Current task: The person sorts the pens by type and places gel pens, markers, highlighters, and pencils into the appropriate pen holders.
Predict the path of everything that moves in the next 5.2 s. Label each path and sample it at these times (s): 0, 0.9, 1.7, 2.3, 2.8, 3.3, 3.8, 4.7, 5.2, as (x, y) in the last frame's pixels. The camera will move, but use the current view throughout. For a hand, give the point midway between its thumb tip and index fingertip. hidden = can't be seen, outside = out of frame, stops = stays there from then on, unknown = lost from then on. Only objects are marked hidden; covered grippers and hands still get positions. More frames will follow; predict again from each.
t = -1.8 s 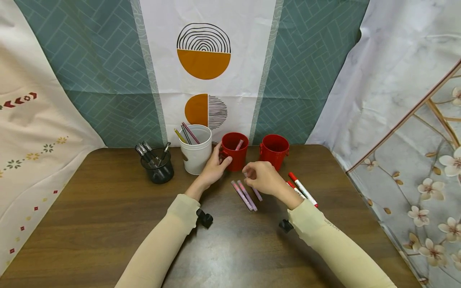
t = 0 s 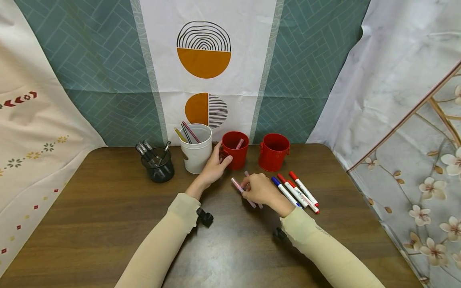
pink highlighter: (243, 193) (249, 171) (252, 142) (247, 132) (241, 133) (239, 135) (239, 136) (228, 146) (228, 146)
right hand: (240, 192) (247, 171) (249, 142) (245, 132) (239, 129) (238, 132) (237, 133) (245, 139) (249, 162)

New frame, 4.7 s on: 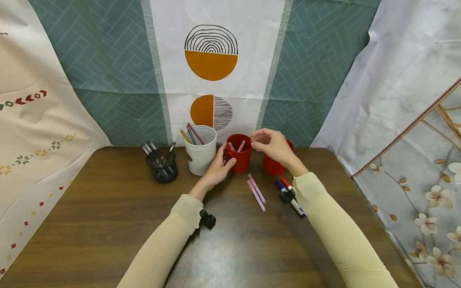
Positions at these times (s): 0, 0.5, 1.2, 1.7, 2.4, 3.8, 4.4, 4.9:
pink highlighter: (256, 195) (256, 195) (256, 195) (255, 196) (253, 196) (256, 165) (254, 145) (253, 135)
right hand: (249, 141) (253, 164) (252, 187) (251, 193) (250, 196) (254, 166) (252, 144) (252, 134)

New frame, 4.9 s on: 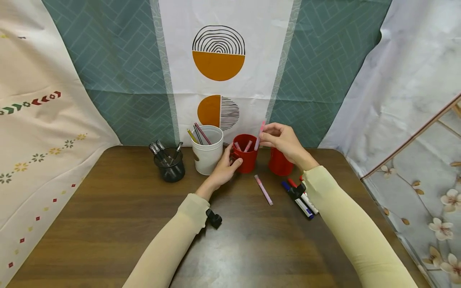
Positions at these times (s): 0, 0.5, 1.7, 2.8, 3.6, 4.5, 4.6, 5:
pink highlighter: (259, 135) (253, 133) (242, 146) stops
right hand: (259, 134) (253, 127) (249, 135) (261, 166) (260, 185) (261, 189) stops

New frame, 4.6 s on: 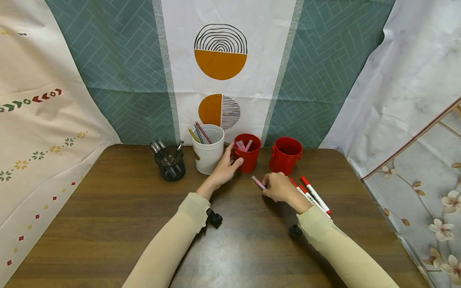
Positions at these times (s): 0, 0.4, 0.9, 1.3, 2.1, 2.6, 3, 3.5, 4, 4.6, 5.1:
pink highlighter: (263, 187) (262, 188) (261, 180) (261, 172) (267, 138) (260, 130) (254, 132) (251, 135) (251, 137) (239, 148) (239, 148)
right hand: (262, 189) (261, 189) (259, 181) (259, 173) (264, 140) (257, 130) (252, 129) (250, 132) (249, 135) (251, 134) (267, 141)

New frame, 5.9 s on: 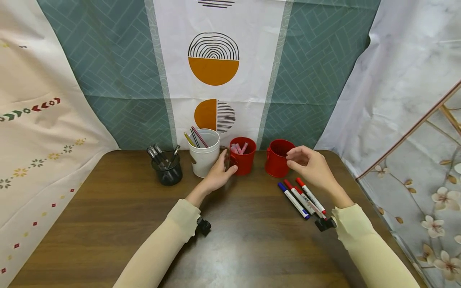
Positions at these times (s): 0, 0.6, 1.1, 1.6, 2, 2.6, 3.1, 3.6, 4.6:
left hand: (229, 158) (229, 171) (240, 175) (256, 168) (263, 161) (267, 155) (267, 150) stops
right hand: (285, 160) (301, 172) (306, 182) (307, 188) (304, 191) (306, 193) (307, 194) (306, 195) (297, 198)

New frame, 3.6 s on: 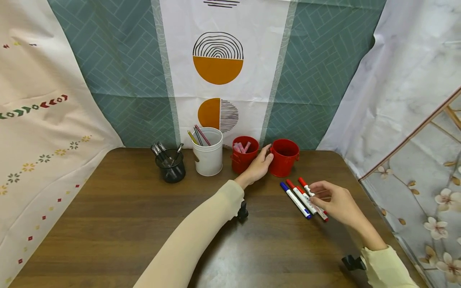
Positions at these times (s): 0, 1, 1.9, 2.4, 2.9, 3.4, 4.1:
white marker with blue cap: (295, 200) (295, 200) (293, 200) (293, 200) (300, 184) (306, 164) (307, 135)
right hand: (308, 195) (299, 197) (288, 196) (288, 197) (297, 181) (305, 161) (305, 135)

